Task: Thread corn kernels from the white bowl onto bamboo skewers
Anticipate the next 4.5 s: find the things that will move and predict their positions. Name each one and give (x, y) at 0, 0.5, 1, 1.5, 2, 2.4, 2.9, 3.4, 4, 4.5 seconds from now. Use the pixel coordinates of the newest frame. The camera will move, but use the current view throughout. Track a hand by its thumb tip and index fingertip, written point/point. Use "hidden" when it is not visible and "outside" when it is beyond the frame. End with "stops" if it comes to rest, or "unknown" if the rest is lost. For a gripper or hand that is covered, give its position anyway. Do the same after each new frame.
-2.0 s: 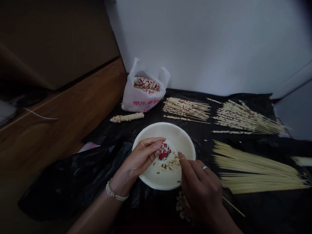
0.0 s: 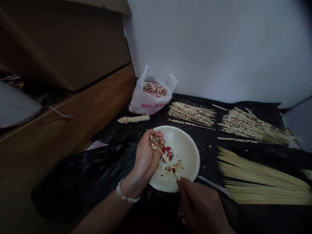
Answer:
bamboo skewer with corn kernels: (175, 173) (178, 170) (189, 154) (187, 152) (186, 155) (185, 155) (186, 154) (185, 155) stops
handful of corn kernels: (155, 143) (168, 154) (159, 144) (170, 157) (166, 156) (164, 153) (166, 155) (167, 154) (167, 154) hidden
left hand: (153, 131)/(154, 133) (167, 140)/(170, 145) (159, 130)/(163, 132) (175, 147)/(182, 145) (175, 148)/(178, 140) (170, 142)/(170, 139) (171, 143)/(173, 141) (171, 143)/(172, 141) (172, 145)/(172, 142) (177, 150)/(176, 148)
right hand: (185, 188)/(177, 187) (184, 182)/(180, 189) (203, 167)/(199, 155) (195, 166)/(189, 152) (193, 166)/(189, 155) (193, 168)/(189, 155) (195, 168)/(190, 155) (194, 167)/(190, 155) (194, 169)/(189, 155) (192, 171)/(188, 157)

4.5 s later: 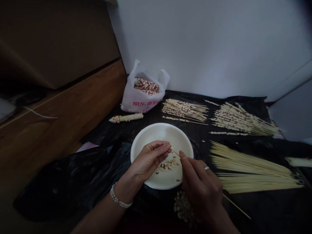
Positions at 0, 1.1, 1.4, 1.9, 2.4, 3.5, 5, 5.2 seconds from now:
left hand: (169, 147)/(169, 145) (163, 142)/(168, 136) (162, 142)/(168, 136) (164, 141)/(166, 135) (165, 142)/(168, 137) (166, 143)/(167, 141) (165, 144)/(166, 137) (162, 141)/(164, 138)

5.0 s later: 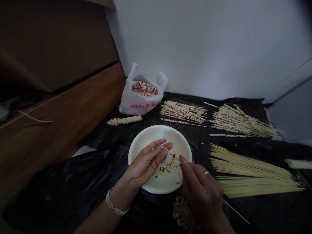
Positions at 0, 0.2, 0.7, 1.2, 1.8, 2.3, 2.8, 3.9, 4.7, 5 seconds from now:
left hand: (163, 148)/(165, 141) (160, 145)/(162, 141) (163, 148)/(163, 142) (162, 146)/(163, 141) (163, 148)/(161, 141) (162, 146)/(160, 141) (162, 147)/(160, 142) (166, 148)/(168, 147) (173, 157)/(174, 155) (157, 163)/(164, 138)

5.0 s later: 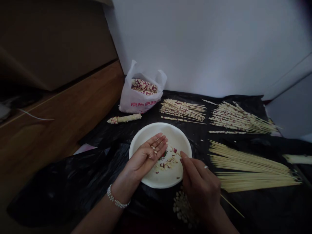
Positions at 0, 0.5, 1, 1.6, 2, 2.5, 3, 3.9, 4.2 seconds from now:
left hand: (157, 159)/(163, 135) (164, 147)/(166, 137) (162, 142)/(162, 136) (164, 145)/(163, 140) (163, 144)/(163, 140) (164, 145)/(164, 141) (165, 146)/(167, 142) (167, 147)/(171, 145) (159, 156)/(165, 135)

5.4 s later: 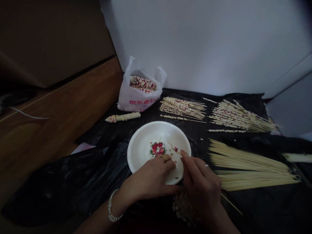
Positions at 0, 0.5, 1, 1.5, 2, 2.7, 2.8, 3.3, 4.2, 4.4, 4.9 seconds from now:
handful of corn kernels: hidden hidden (151, 154) (153, 151) (157, 154) (158, 152) (158, 152) (155, 153) (156, 152) stops
left hand: (182, 191)/(179, 175) (178, 175)/(171, 181) (158, 138)/(154, 148) (160, 145)/(159, 138) (161, 145)/(163, 138) (163, 146)/(163, 140) (163, 146)/(163, 141) (161, 144)/(161, 139) (163, 146)/(161, 141) (164, 147)/(163, 141) (163, 147)/(163, 142)

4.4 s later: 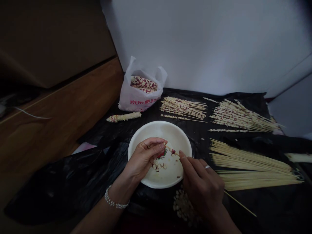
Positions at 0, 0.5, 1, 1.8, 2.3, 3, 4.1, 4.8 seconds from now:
left hand: (164, 146)/(164, 141) (164, 146)/(164, 142) (165, 146)/(168, 142) (161, 143)/(164, 136) (157, 141)/(164, 136) (160, 143)/(162, 137) stops

